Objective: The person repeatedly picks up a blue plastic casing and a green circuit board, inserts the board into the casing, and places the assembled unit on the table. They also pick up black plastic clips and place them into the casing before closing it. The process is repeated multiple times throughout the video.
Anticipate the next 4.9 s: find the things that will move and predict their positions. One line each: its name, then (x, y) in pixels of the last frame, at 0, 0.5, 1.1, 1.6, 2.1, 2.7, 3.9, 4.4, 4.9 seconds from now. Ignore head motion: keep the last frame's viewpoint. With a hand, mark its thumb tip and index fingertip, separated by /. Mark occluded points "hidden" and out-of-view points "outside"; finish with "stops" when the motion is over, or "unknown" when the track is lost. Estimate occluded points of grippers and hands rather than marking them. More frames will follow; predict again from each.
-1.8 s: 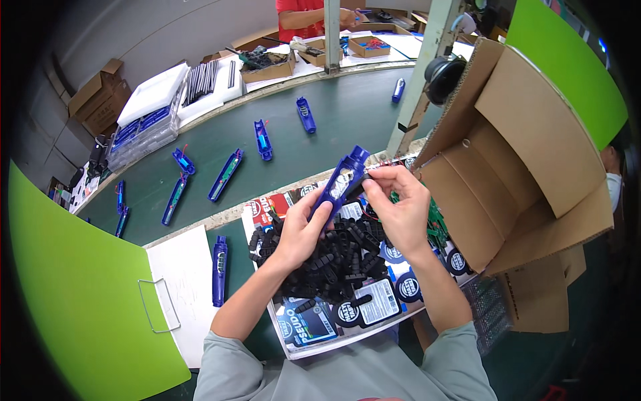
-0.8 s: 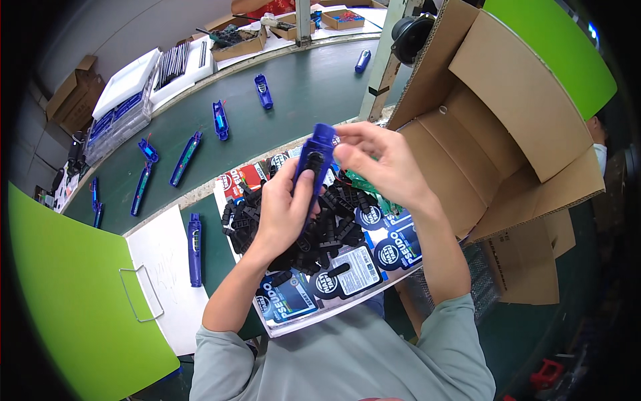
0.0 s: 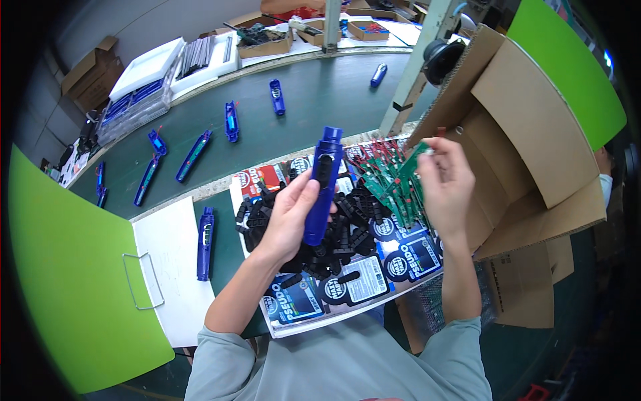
blue plastic casing: (322, 185) (327, 185) (337, 189) (326, 181) (300, 170) (224, 127) (204, 139) stops
blue plastic casing: (276, 97) (276, 97) (276, 97) (276, 97) (276, 97) (276, 97) (323, 128) (367, 153) (353, 169)
green circuit board with wires: (408, 167) (330, 202) (337, 185) (325, 176) (298, 166) (223, 128) (204, 136) stops
black plastic clip: hidden hidden hidden hidden hidden hidden (335, 141) (352, 159) (334, 167)
left hand: (315, 179)/(329, 169) (315, 185)/(331, 169) (339, 199)/(343, 174) (326, 194)/(332, 171) (306, 184)/(309, 159) (217, 138)/(214, 127) (310, 153)/(314, 136) (341, 168)/(341, 155) (330, 179)/(331, 163)
right hand: (422, 158)/(425, 140) (355, 183)/(354, 163) (350, 181)/(361, 155) (331, 171)/(340, 145) (323, 164)/(336, 133) (359, 190)/(359, 182) (343, 139)/(346, 133) (357, 150)/(384, 128) (408, 176)/(412, 171)

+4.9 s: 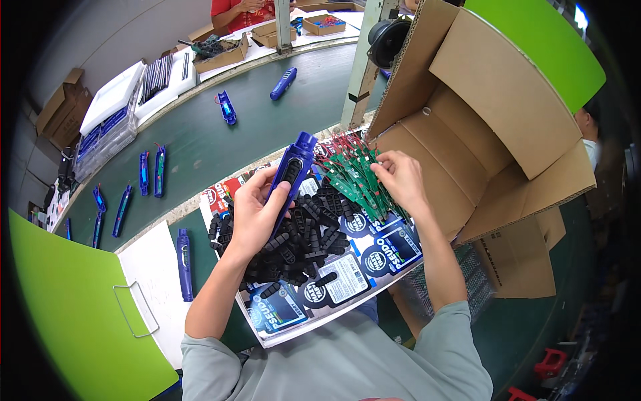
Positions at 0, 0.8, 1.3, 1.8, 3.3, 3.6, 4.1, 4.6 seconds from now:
blue plastic casing: (288, 178) (261, 193) (256, 196) (255, 198) (206, 144) (208, 144) (186, 161) (186, 161)
blue plastic casing: (283, 83) (283, 83) (283, 83) (283, 83) (283, 83) (283, 83) (283, 83) (231, 90)
green circuit board with wires: hidden (362, 157) (271, 209) (270, 208) (205, 144) (207, 143) (196, 152) (184, 162)
black plastic clip: hidden hidden hidden hidden hidden hidden (305, 177) (326, 177)
left hand: (288, 185)/(288, 168) (280, 183)/(289, 170) (278, 188)/(292, 170) (283, 187)/(294, 167) (203, 154)/(200, 146) (208, 155)/(205, 146) (231, 114)/(227, 99) (235, 112)/(237, 106)
right hand: (375, 167)/(379, 161) (384, 145)/(386, 126) (316, 184)/(314, 162) (314, 181)/(309, 162) (307, 200)/(308, 194) (295, 205)/(298, 202) (317, 178)/(310, 170) (338, 174)/(338, 167)

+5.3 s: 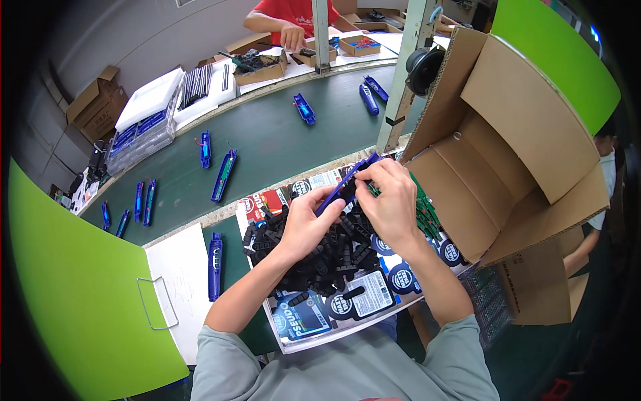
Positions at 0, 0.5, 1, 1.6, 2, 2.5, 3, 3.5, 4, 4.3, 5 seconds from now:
blue plastic casing: (346, 184) (349, 194) (330, 186) (317, 190) (321, 192) (322, 194) (315, 197) (316, 200) (320, 200) (325, 201) (325, 197)
green circuit board with wires: hidden hidden hidden hidden hidden (411, 173) (358, 202) (331, 212) (322, 218) (324, 214) (324, 195)
black plastic clip: (348, 188) (353, 193) (331, 178) (314, 185) (318, 188) (326, 189) (329, 185) (333, 187) (337, 186) (341, 184) hidden
left hand: (341, 202)/(344, 191) (342, 203)/(341, 200) (324, 193)/(327, 188) (307, 201)/(313, 196) (310, 204)/(315, 197) (319, 207)/(324, 199) (306, 200)/(328, 197) (308, 206)/(329, 194) (313, 205)/(333, 191) (319, 204)/(337, 190) (332, 211)/(338, 197)
right hand: (362, 183)/(363, 177) (367, 190)/(380, 179) (404, 176)/(407, 172) (430, 188)/(431, 183) (415, 188)/(415, 187) (417, 184)/(420, 174) (374, 196)/(381, 173) (357, 198)/(357, 175) (349, 201)/(347, 190) (350, 197)/(349, 177) (340, 186)/(352, 164)

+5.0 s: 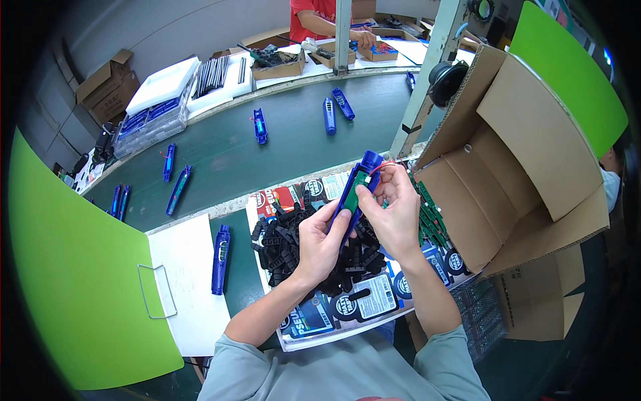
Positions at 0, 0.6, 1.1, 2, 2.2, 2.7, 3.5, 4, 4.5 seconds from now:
blue plastic casing: (354, 196) (228, 153) (208, 167) stops
blue plastic casing: (330, 115) (330, 115) (330, 115) (324, 134) (356, 160) (370, 181) (359, 195) (358, 198) (352, 202)
green circuit board with wires: (354, 194) (228, 152) (209, 165) stops
green circuit board with wires: hidden hidden hidden hidden hidden hidden hidden (409, 206) (355, 216)
black plastic clip: hidden hidden hidden (370, 182) (364, 178) (363, 181) (336, 194) (353, 190) (356, 191)
left hand: (348, 212)/(353, 198) (220, 164)/(217, 162) (245, 142)/(245, 131) (311, 155)/(315, 149) (339, 189)/(342, 174) (355, 196)/(356, 193) (334, 203)/(337, 203) (349, 203)/(354, 199) (336, 204)/(352, 191)
right hand: (358, 188)/(371, 167) (378, 210)/(380, 200) (346, 219)/(339, 215) (374, 182)/(372, 175) (370, 169)/(373, 160) (369, 180)/(385, 169) (421, 207)/(424, 203) (422, 194)/(432, 173) (370, 207)/(376, 186)

